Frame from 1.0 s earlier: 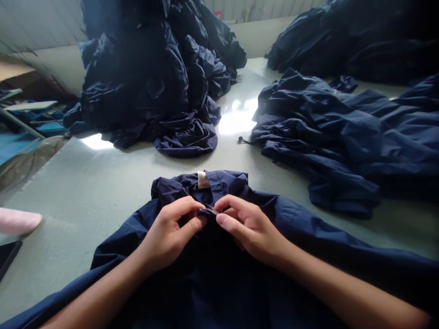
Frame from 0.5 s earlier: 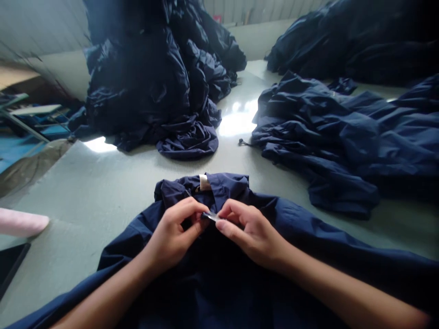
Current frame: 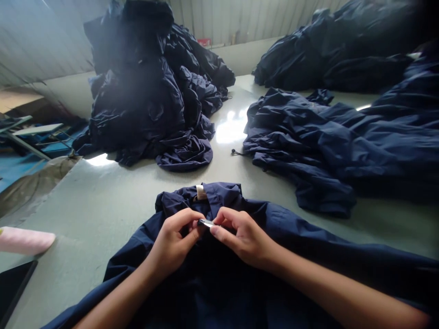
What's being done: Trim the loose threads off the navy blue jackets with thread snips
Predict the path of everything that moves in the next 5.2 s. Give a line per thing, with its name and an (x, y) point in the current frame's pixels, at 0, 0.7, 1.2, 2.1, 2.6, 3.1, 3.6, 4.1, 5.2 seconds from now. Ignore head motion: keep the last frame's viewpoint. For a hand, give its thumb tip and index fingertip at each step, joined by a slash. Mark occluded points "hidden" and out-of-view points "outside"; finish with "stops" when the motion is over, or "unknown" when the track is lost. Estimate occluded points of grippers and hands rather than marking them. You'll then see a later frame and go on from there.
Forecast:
navy blue hooded jacket: (214, 272) (212, 258) (218, 287) (223, 282) (227, 282) (230, 296) (229, 285) (223, 288) (221, 292)
metal thread snips: (209, 224) (232, 213) (236, 212) (237, 210) (237, 212) (235, 228) (241, 216) stops
left hand: (206, 226)/(207, 227) (208, 226)/(209, 229) (205, 234)/(209, 217) (208, 243)/(218, 240) (191, 211)/(195, 199) (200, 232)/(203, 231) (209, 246)/(214, 248) (206, 238)/(210, 228) (203, 240)/(204, 243)
right hand: (209, 229)/(216, 235) (217, 214)/(225, 228) (209, 222)/(228, 227) (214, 223)/(234, 232) (218, 221)/(235, 231) (212, 229)/(212, 250) (216, 238)/(240, 238) (217, 234)/(239, 238) (216, 229)/(238, 234)

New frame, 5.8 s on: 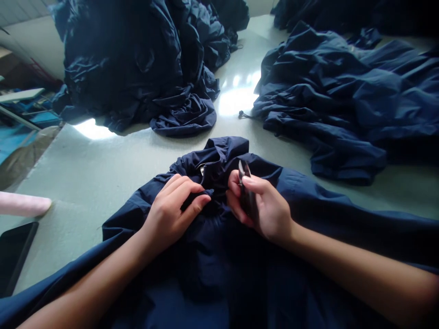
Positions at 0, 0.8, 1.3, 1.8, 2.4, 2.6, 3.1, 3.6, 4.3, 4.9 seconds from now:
navy blue hooded jacket: (221, 251) (223, 252) (218, 243) (218, 224) (218, 233) (213, 235) (217, 238) (215, 237) (214, 239) (213, 241)
metal thread snips: (246, 181) (244, 178) (240, 183) (241, 183) (222, 193) (216, 197) stops
left hand: (207, 196)/(204, 196) (211, 200)/(213, 195) (205, 199)/(204, 204) (204, 198)/(207, 204) (201, 197)/(197, 200) (201, 196)/(193, 199) (201, 197)/(196, 199) (201, 198)/(198, 199) stops
right hand: (236, 177)/(236, 193) (218, 192)/(220, 198) (213, 200)/(212, 193) (210, 196)/(213, 201) (223, 186)/(222, 198) (216, 203)/(221, 212) (216, 202)/(213, 211) (215, 202)/(218, 217) (216, 198)/(221, 215) (216, 200)/(216, 212)

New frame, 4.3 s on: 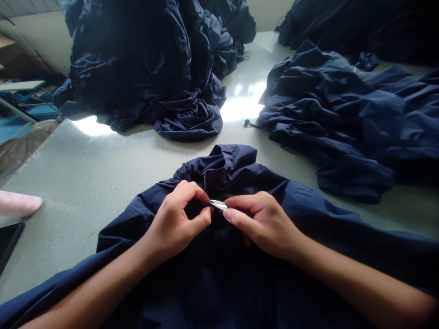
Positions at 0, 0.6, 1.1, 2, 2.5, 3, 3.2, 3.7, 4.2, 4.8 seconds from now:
navy blue hooded jacket: (221, 254) (219, 257) (220, 253) (229, 264) (226, 267) (226, 266) (226, 266) (225, 265) (224, 263) (223, 261)
metal thread snips: (221, 206) (220, 207) (220, 208) (230, 197) (224, 210) stops
right hand: (223, 209)/(228, 227) (224, 211)/(222, 224) (224, 211)/(227, 227) (228, 208)/(232, 215) (222, 223)/(224, 222) (219, 226)/(227, 229) stops

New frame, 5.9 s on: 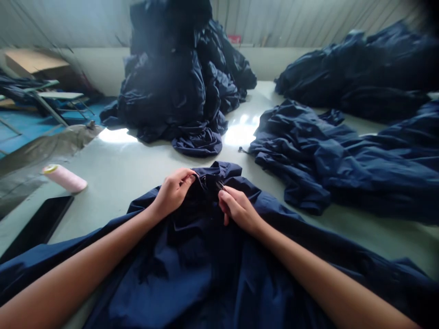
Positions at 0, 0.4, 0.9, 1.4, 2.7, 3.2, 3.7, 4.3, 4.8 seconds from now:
navy blue hooded jacket: (206, 251) (211, 253) (206, 282) (209, 258) (209, 235) (204, 281) (197, 327) (192, 314) (211, 252)
metal thread snips: (222, 187) (228, 180) (261, 209) (223, 181) (237, 164) (414, 324) outside (377, 203) (226, 180)
left hand: (193, 176)/(197, 177) (205, 226)/(206, 220) (174, 228)/(185, 220) (197, 196)/(201, 180) (197, 168)/(197, 167) unknown
right hand: (219, 191)/(222, 206) (223, 186)/(219, 193) (248, 211)/(243, 225) (209, 186)/(228, 187) (223, 165)/(231, 175) (330, 285)/(302, 304) outside (331, 171)/(290, 195) (209, 180)/(211, 172)

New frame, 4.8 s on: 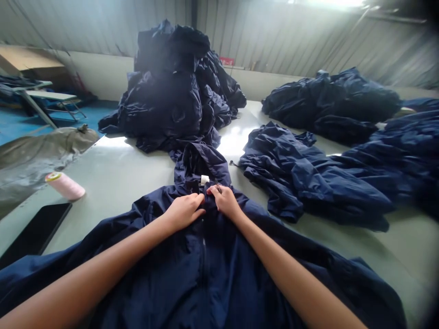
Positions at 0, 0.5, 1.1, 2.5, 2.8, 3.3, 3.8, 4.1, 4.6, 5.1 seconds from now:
navy blue hooded jacket: (204, 256) (210, 245) (201, 226) (202, 229) (202, 228) (203, 241) (197, 249) (196, 244) (198, 241) (194, 238)
metal thread snips: (219, 189) (214, 183) (211, 183) (205, 299) (207, 310) (248, 282) (177, 286) (179, 281) (192, 279) (243, 250)
left hand: (204, 211)/(203, 203) (208, 243)/(206, 251) (195, 194)/(197, 185) (188, 278)/(197, 261) (188, 264)/(190, 246) (163, 289)/(170, 292) (139, 286)/(140, 289) (138, 282)/(140, 287) (150, 276)/(153, 275) (61, 301)/(59, 297)
right hand: (205, 189)/(206, 182) (203, 183)/(205, 178) (211, 187)/(207, 187) (215, 291)/(197, 263) (216, 300)/(199, 266) (230, 268)/(217, 264) (165, 278)/(150, 276) (165, 275)/(150, 274) (178, 268)/(165, 268) (231, 244)/(226, 244)

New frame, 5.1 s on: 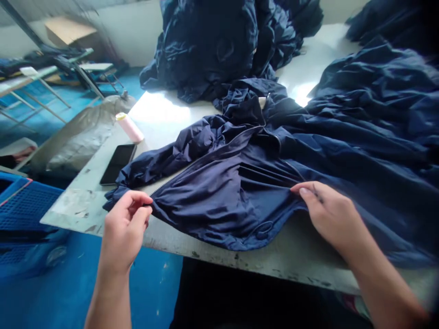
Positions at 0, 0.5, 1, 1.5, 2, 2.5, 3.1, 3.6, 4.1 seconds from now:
navy blue hooded jacket: (254, 178) (262, 180) (268, 184) (265, 197) (241, 185) (238, 176) (223, 144) (228, 130) (230, 131)
metal thread snips: (317, 195) (289, 191) (263, 188) (246, 163) (232, 141) (211, 153) (226, 142) (222, 127) (220, 131)
left hand: (149, 205)/(147, 202) (229, 240)/(233, 225) (242, 188)/(245, 177) (228, 170)/(217, 173) (174, 138)/(175, 149) (198, 145)/(200, 146) (183, 125)/(186, 137) (197, 132)/(185, 153) (202, 142)/(185, 160)
right hand: (299, 188)/(289, 190) (272, 218)/(262, 223) (265, 179)/(251, 170) (325, 181)/(310, 184) (227, 138)/(215, 137) (214, 149)/(202, 144) (220, 139)/(210, 136) (200, 129)/(196, 135) (198, 135)/(198, 141)

